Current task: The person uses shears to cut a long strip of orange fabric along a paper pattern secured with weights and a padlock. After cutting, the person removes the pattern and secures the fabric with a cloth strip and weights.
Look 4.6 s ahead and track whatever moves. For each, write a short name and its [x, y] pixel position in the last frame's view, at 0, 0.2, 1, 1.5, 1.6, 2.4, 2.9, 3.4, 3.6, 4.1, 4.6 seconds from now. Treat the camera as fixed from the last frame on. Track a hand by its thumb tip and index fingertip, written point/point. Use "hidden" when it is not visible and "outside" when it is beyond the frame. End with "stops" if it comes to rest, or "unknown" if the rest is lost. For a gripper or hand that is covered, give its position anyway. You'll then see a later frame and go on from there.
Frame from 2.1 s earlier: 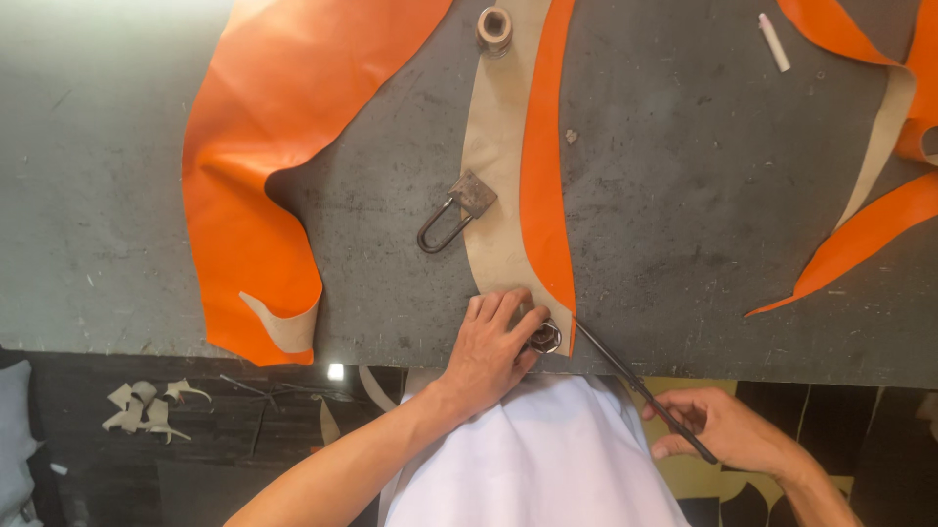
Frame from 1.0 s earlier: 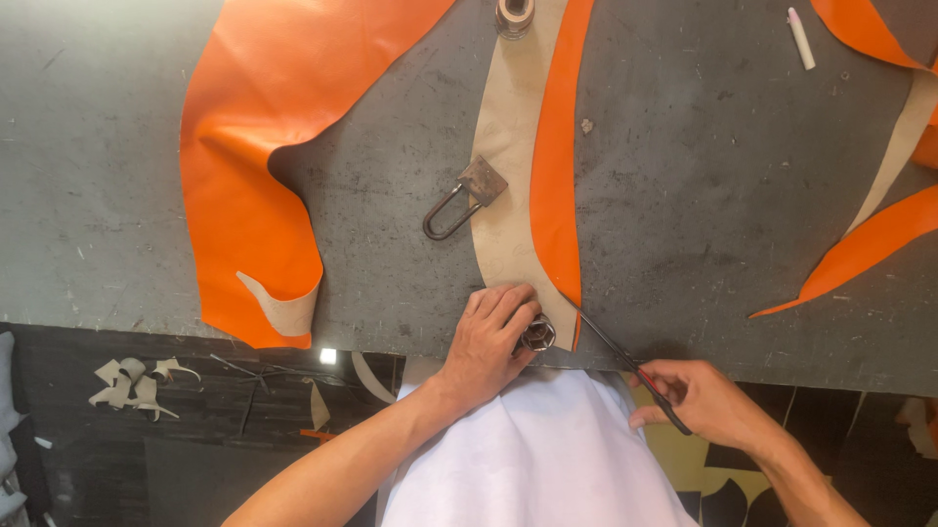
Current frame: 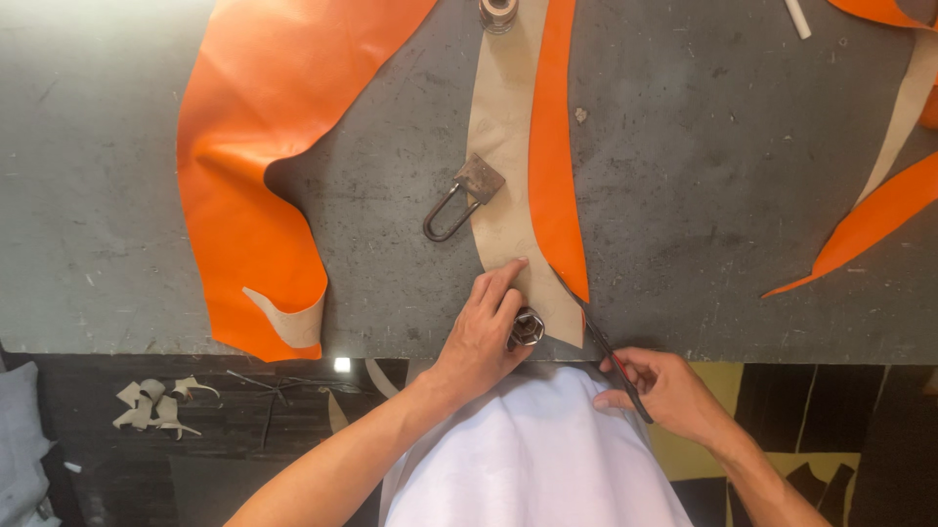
black shears with red handle: [613, 356] [609, 355] [593, 374] [574, 372] [571, 373] [561, 353] [551, 295] [550, 284] [548, 283] [544, 264] [542, 241]
chrome hex socket: [526, 329] [522, 330] [509, 333] [498, 331] [494, 330] [453, 293] stops
left hand: [524, 350]/[519, 308] [519, 348]/[516, 311] [508, 345]/[506, 311] [498, 344]/[498, 311] [497, 340]/[497, 310] [458, 308]/[456, 262] [503, 213]/[520, 146] [506, 215]/[522, 142] [504, 216]/[522, 143] [502, 216]/[523, 130] [505, 211]/[520, 113]
right hand: [597, 405]/[609, 377] [596, 408]/[608, 382] [559, 387]/[574, 367] [536, 375]/[550, 355] [533, 375]/[548, 357] [522, 353]/[537, 339] [519, 339]/[535, 324] [517, 329]/[534, 316] [513, 335]/[531, 326] [508, 317]/[528, 308] [498, 289]/[523, 286]

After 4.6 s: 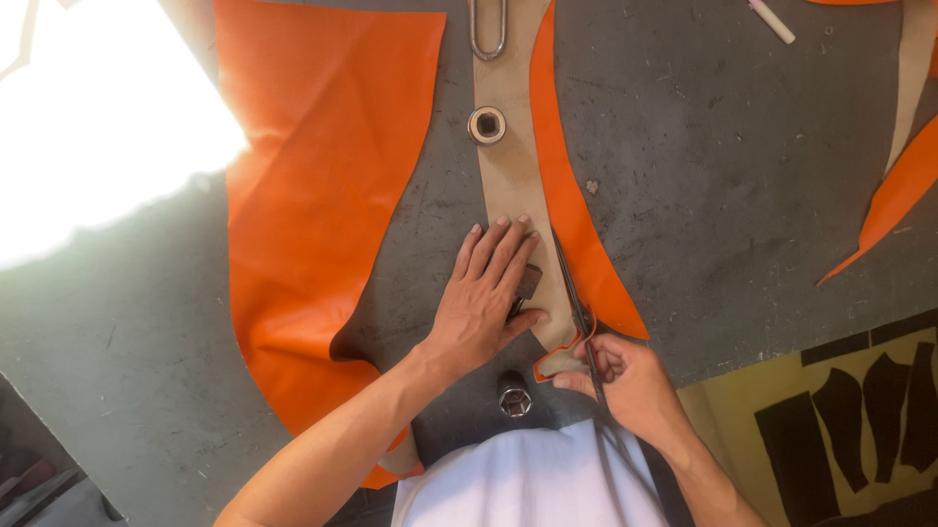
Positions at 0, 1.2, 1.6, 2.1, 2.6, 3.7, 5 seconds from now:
black shears with red handle: [582, 319] [572, 285] [566, 263] [563, 243] [562, 217] [547, 170] [527, 122]
left hand: [545, 321]/[532, 233] [518, 232]/[527, 181] [518, 233]/[528, 172] [507, 53]/[518, 10] [520, 45]/outside [522, 39]/outside [499, 58]/outside
right hand: [559, 383]/[578, 367] [544, 343]/[564, 330] [537, 322]/[558, 311] [532, 306]/[552, 294] [528, 284]/[546, 270] [509, 231]/[526, 226] [482, 177]/[494, 184]

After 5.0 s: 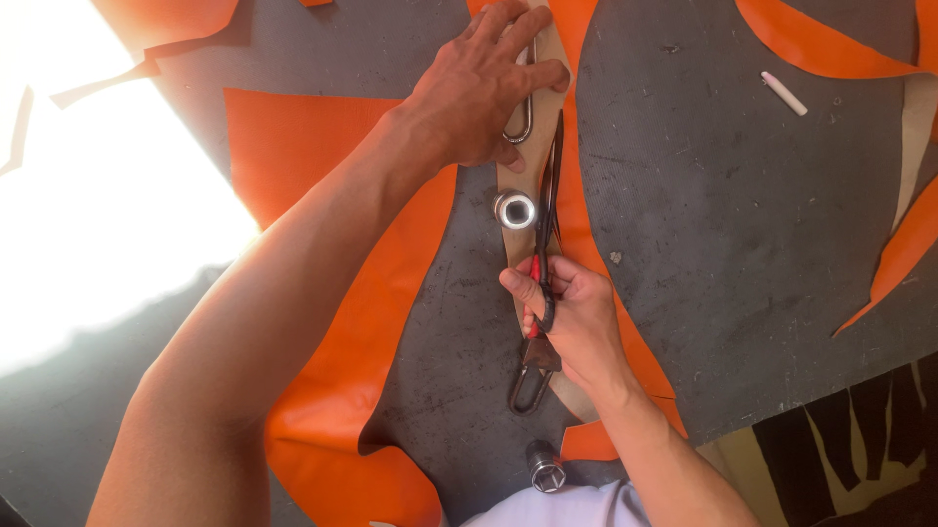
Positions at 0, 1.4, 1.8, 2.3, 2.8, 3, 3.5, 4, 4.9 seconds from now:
black shears with red handle: [547, 227] [535, 191] [534, 184] [535, 184] [604, 168] [604, 160] [602, 159] [594, 135] [586, 98]
left hand: [512, 164]/[563, 90] [509, 166]/[565, 74] [507, 168]/[565, 73] [508, 169]/[564, 72] [505, 170]/[539, 69] stops
right hand: [507, 279]/[516, 282] [502, 226]/[499, 240] [502, 217]/[494, 232] [504, 214]/[497, 234] [591, 232]/[596, 227] [594, 229]/[602, 217] [585, 229]/[603, 221] [575, 209]/[598, 200] [565, 174]/[585, 166]

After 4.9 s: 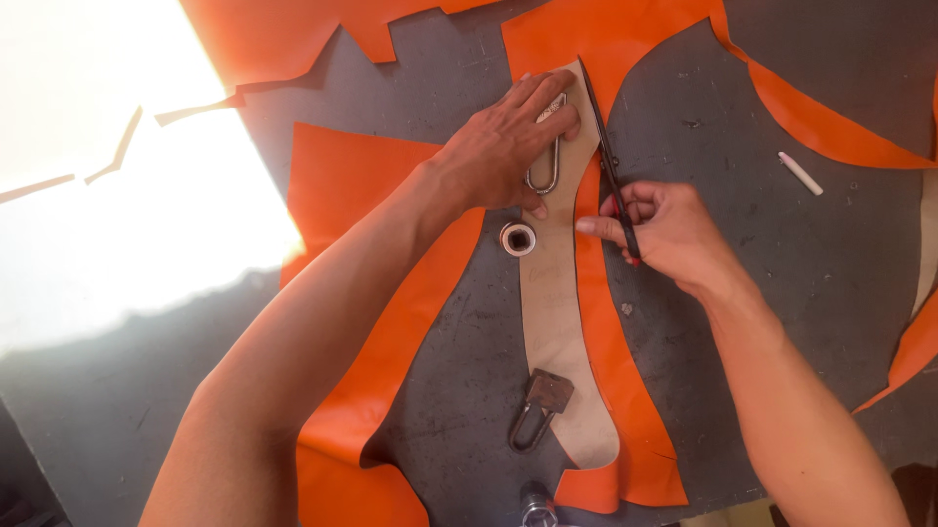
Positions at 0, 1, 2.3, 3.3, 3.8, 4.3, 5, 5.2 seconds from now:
black shears with red handle: [608, 161] [662, 31] [619, 31] outside outside outside [745, 500] [863, 475]
long narrow orange fabric piece: [594, 300] [594, 300] [594, 300] [596, 247] outside outside hidden hidden
left hand: [534, 216]/[564, 136] [515, 184]/[563, 115] [526, 195]/[560, 112] [602, 105]/[578, 18] outside outside outside/[657, 520] [749, 486]/[751, 469]
right hand: [584, 226]/[603, 221] [726, 67]/[705, 45] [690, 67]/[692, 21] [894, 74]/[886, 30] outside [888, 375]/[887, 353] outside/[751, 498] [828, 499]/[834, 465]

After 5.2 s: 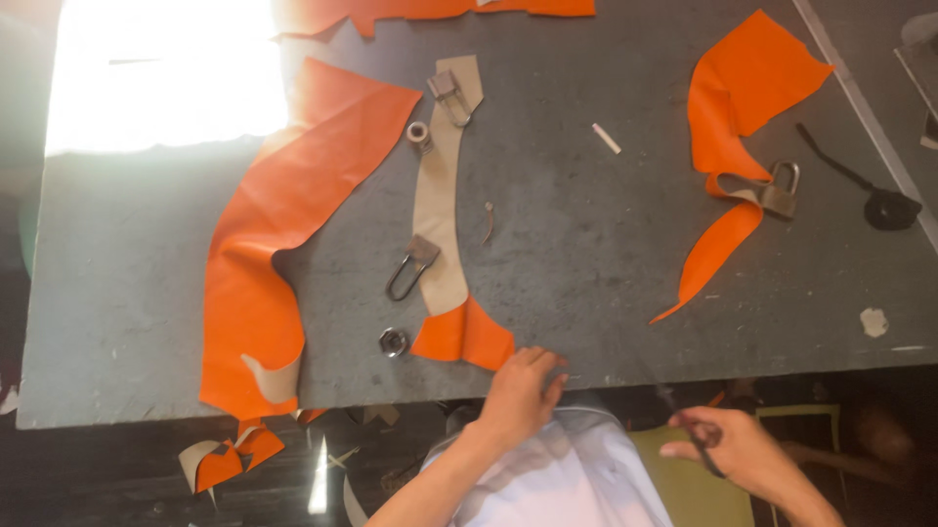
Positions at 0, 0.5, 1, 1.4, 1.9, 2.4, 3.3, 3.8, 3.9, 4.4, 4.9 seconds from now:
black shears with red handle: [674, 405] [808, 313] [738, 317] [684, 304] [672, 215] [685, 211] stops
rusty padlock: [413, 265] [413, 265] [413, 265] [413, 265] [413, 265] [413, 265] [537, 241] [568, 236] stops
silver long-shackle padlock: [447, 95] [447, 95] [447, 95] [447, 95] [447, 95] [447, 95] [447, 95] [447, 95] [447, 95] [477, 85] [571, 74]
chrome hex socket: [393, 343] [393, 343] [393, 343] [393, 343] [393, 343] [395, 410] [477, 272] [522, 269] stops
round steel socket with square hole: [419, 135] [419, 135] [419, 135] [419, 135] [419, 135] [419, 135] [419, 135] [419, 135] [419, 135] [456, 109] [545, 75]
curved beige-backed pattern strip: [435, 198] [435, 198] [435, 198] [435, 198] [435, 198] [435, 198] [435, 198] [435, 198] [430, 234] [428, 208] [430, 195]
wide irregular orange fabric scrap: [747, 85] [747, 85] [741, 164] [708, 159] stops
thin pointed orange fabric scrap: [712, 252] [695, 271] [546, 383] [573, 447] [506, 475] hidden hidden hidden hidden hidden hidden
left hand: [562, 379]/[564, 364] [644, 335]/[661, 313] [512, 517]/[505, 507] outside outside [408, 397]/[357, 391] [489, 288]/[480, 258] [494, 293]/[465, 260] [474, 296]/[439, 268] [456, 303]/[430, 283] [450, 325]/[434, 280]
right hand: [658, 449]/[674, 430] [810, 364]/[809, 350] [771, 358]/[754, 340] [716, 331]/[715, 319] [701, 261]/[711, 223] [621, 280]/[617, 240] [550, 239]/[553, 210] [493, 189]/[491, 160] [441, 193]/[433, 146] [449, 126]/[455, 93] [537, 134]/[545, 90]

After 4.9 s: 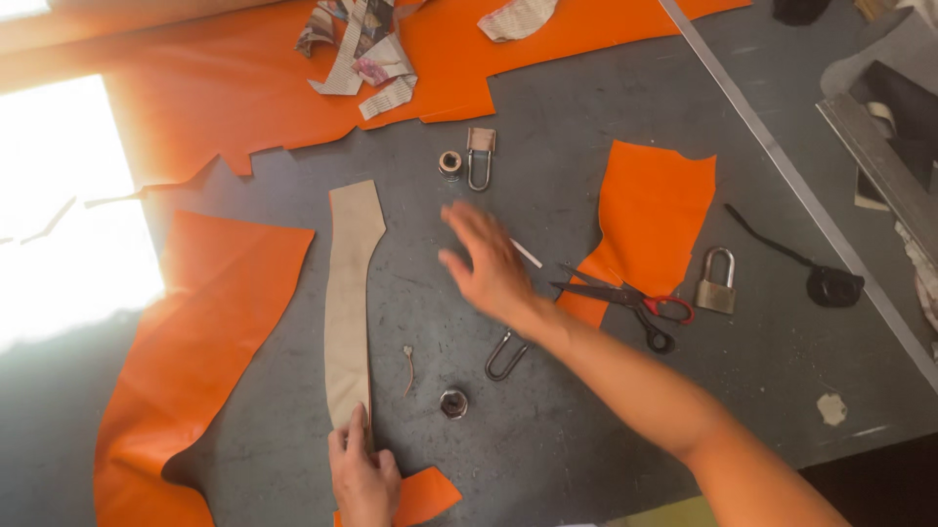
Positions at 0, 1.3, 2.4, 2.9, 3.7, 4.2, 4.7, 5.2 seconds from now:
white marking pen: [526, 253] [526, 253] [435, 346] [410, 488] [401, 480] [403, 485] [464, 414] [492, 416]
curved beige-backed pattern strip: [347, 315] [344, 352] [341, 350] [273, 386] [273, 386] [273, 386] [301, 342] [319, 257]
curved orange fabric strip: hidden [422, 425] [431, 304] stops
left hand: [380, 458]/[358, 409] [394, 453]/[376, 424] [332, 456]/[326, 431] [357, 507]/[338, 471] outside/[386, 471] outside/[384, 465] [336, 430]/[287, 403] [366, 354]/[353, 305]
right hand: [444, 260]/[447, 215] [403, 476]/[402, 455] [441, 368]/[444, 360] [410, 501]/[403, 483] [407, 498]/[392, 484] [411, 503]/[403, 487] [464, 434]/[450, 421] [488, 442]/[478, 423]

